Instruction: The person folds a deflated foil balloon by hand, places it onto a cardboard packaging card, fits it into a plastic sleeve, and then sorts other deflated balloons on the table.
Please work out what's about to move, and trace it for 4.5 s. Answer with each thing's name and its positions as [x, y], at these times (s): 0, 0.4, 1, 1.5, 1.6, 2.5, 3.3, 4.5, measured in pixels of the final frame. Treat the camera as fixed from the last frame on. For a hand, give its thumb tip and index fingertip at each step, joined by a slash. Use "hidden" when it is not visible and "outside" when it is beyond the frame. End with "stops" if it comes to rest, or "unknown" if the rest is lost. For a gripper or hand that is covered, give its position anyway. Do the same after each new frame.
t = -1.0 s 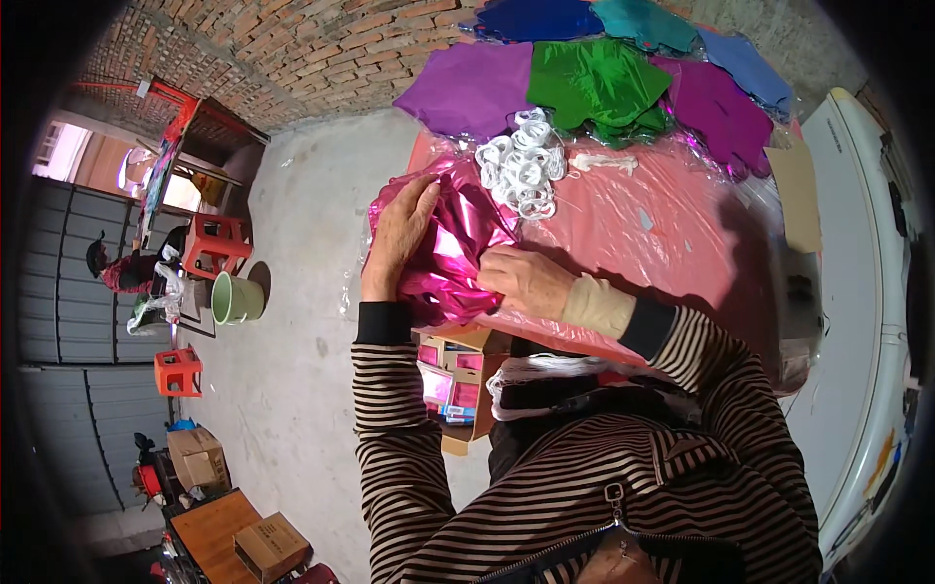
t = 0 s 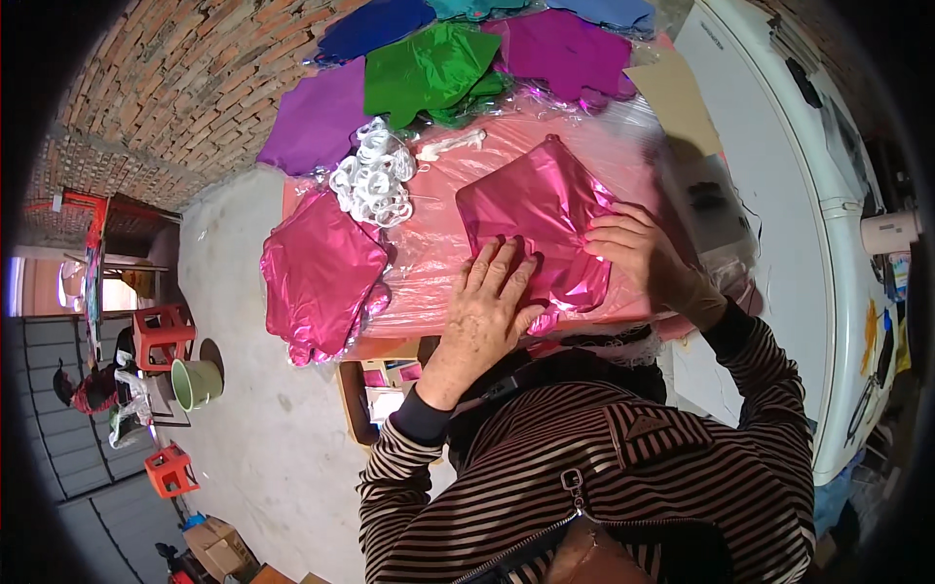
pink foil balloon: [535, 226] [524, 229] [537, 217] [523, 223] [522, 223] [508, 225] stops
pink foil balloon: hidden hidden [338, 220] [317, 265] [313, 263] [312, 252] [305, 239] [305, 239]
light purple foil balloon: [317, 117] [317, 117] [317, 117] [317, 117] [317, 117] [317, 117] [311, 111] outside
left hand: [542, 310]/[533, 258] [542, 302]/[526, 275] [231, 313]/[250, 311] [309, 324]/[303, 308] [317, 333]/[311, 316] [344, 288]/[326, 255] [334, 160]/[315, 142] [353, 152]/[329, 138]
right hand: [606, 260]/[589, 249] [590, 259]/[580, 246] [601, 238]/[588, 225] [608, 252]/[587, 237] [605, 228]/[583, 217] [359, 147]/[351, 143] [333, 136]/[331, 125] outside

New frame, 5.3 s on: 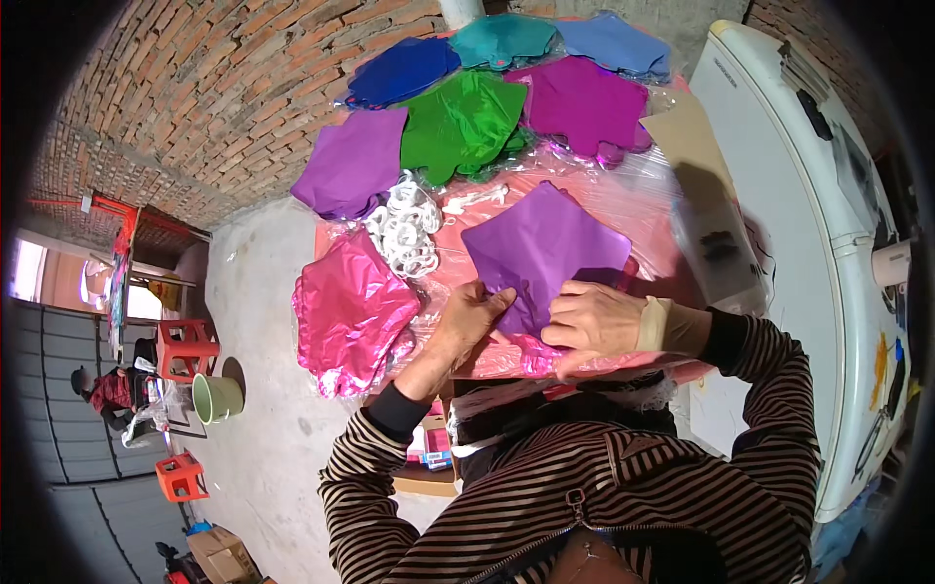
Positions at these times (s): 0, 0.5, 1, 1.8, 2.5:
light purple foil balloon: [545, 251] [552, 276] stops
green foil balloon: [462, 123] [462, 123] [463, 109] [468, 71] [533, 262]
left hand: [513, 290]/[512, 293] [490, 317]/[484, 314] [455, 169]/[429, 148] [451, 148]/[448, 135] [445, 153]/[421, 132]
right hand: [560, 352]/[564, 338] [490, 155]/[491, 146] [492, 138]/[505, 122] [483, 45]/[489, 33] [595, 304]/[572, 299]

